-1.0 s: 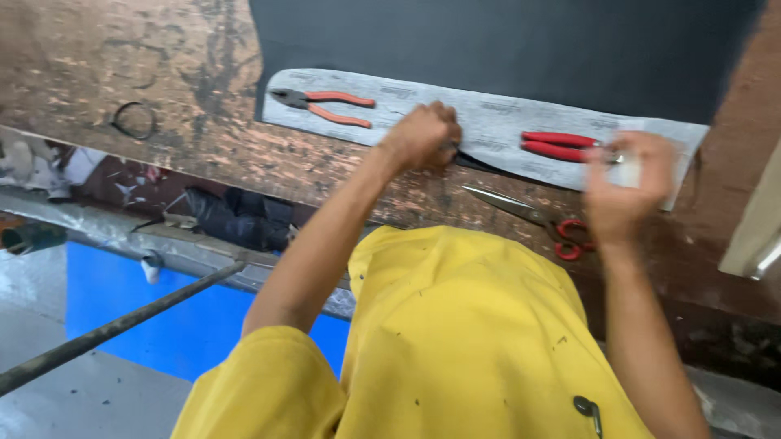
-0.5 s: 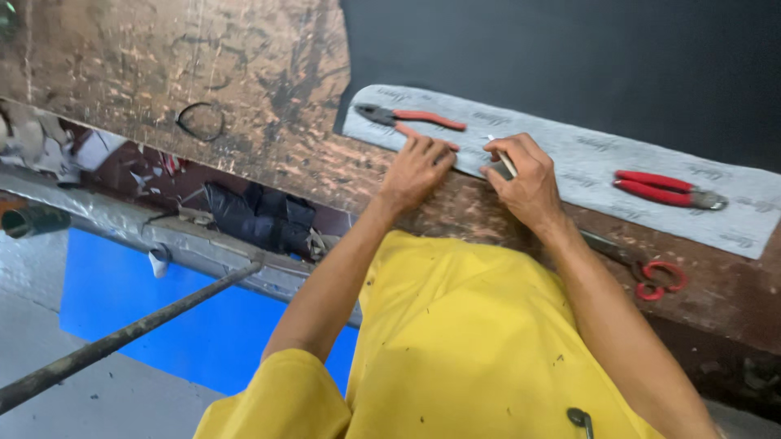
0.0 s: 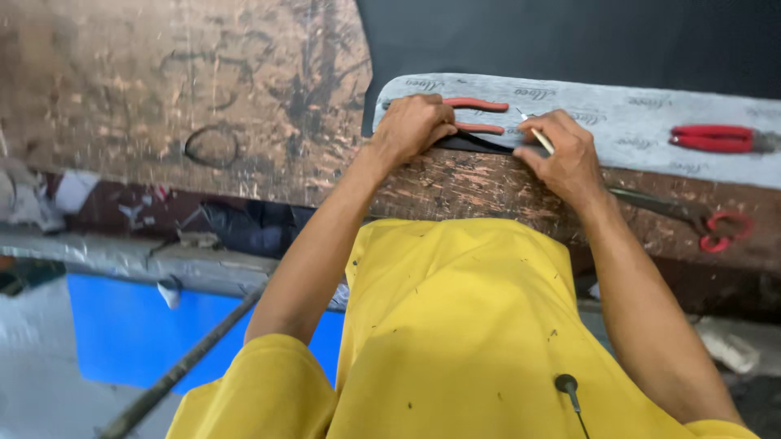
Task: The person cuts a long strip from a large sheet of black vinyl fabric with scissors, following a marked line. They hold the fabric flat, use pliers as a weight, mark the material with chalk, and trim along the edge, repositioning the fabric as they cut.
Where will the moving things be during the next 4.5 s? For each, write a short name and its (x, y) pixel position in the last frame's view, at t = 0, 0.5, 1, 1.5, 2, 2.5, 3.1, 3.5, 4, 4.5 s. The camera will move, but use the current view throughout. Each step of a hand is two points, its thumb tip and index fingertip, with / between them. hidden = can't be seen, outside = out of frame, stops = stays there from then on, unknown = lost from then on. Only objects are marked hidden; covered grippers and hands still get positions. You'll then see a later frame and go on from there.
white chalk marking pencil: (539, 137) (552, 117) (553, 139) (523, 158) (522, 156) (522, 160) (526, 155) (545, 149) (462, 112) (470, 117)
large black vinyl sheet: (574, 43) (548, 52) (538, 45) (559, 43) (558, 47) (560, 51) (587, 27) outside outside outside
left hand: (455, 129)/(450, 121) (453, 126)/(461, 113) (493, 143)/(500, 138) (495, 130)/(501, 131) (498, 129)/(502, 132) (501, 127)/(503, 131) (502, 128)/(504, 129) (484, 129)/(491, 110) (395, 87)/(392, 74) (392, 90)/(396, 82)
right hand: (515, 152)/(524, 126) (518, 131)/(533, 107) (529, 136)/(536, 123) (512, 157)/(517, 152) (508, 151)/(516, 150) (507, 154)/(515, 153) (510, 155)/(518, 151) (525, 150)/(528, 141) (454, 131)/(457, 90) (461, 135)/(467, 106)

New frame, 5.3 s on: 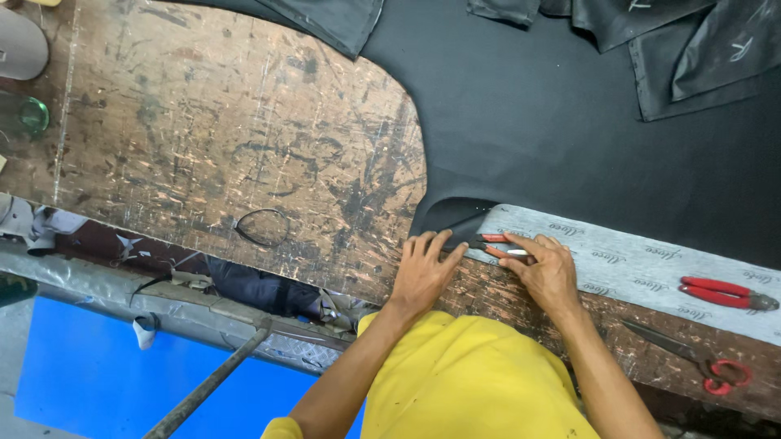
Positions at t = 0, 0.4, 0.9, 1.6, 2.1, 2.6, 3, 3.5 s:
white chalk marking pencil: (516, 252) (516, 253) (513, 254) (511, 254) (509, 214) (500, 209) stops
left hand: (455, 266)/(464, 241) (476, 224)/(473, 198) (461, 217)/(479, 204) (472, 234)/(484, 207) (487, 243)/(484, 211) stops
right hand: (500, 265)/(507, 239) (500, 267)/(506, 237) (498, 264)/(504, 234) (497, 266)/(503, 235) (505, 215)/(505, 208) (495, 207)/(496, 204) stops

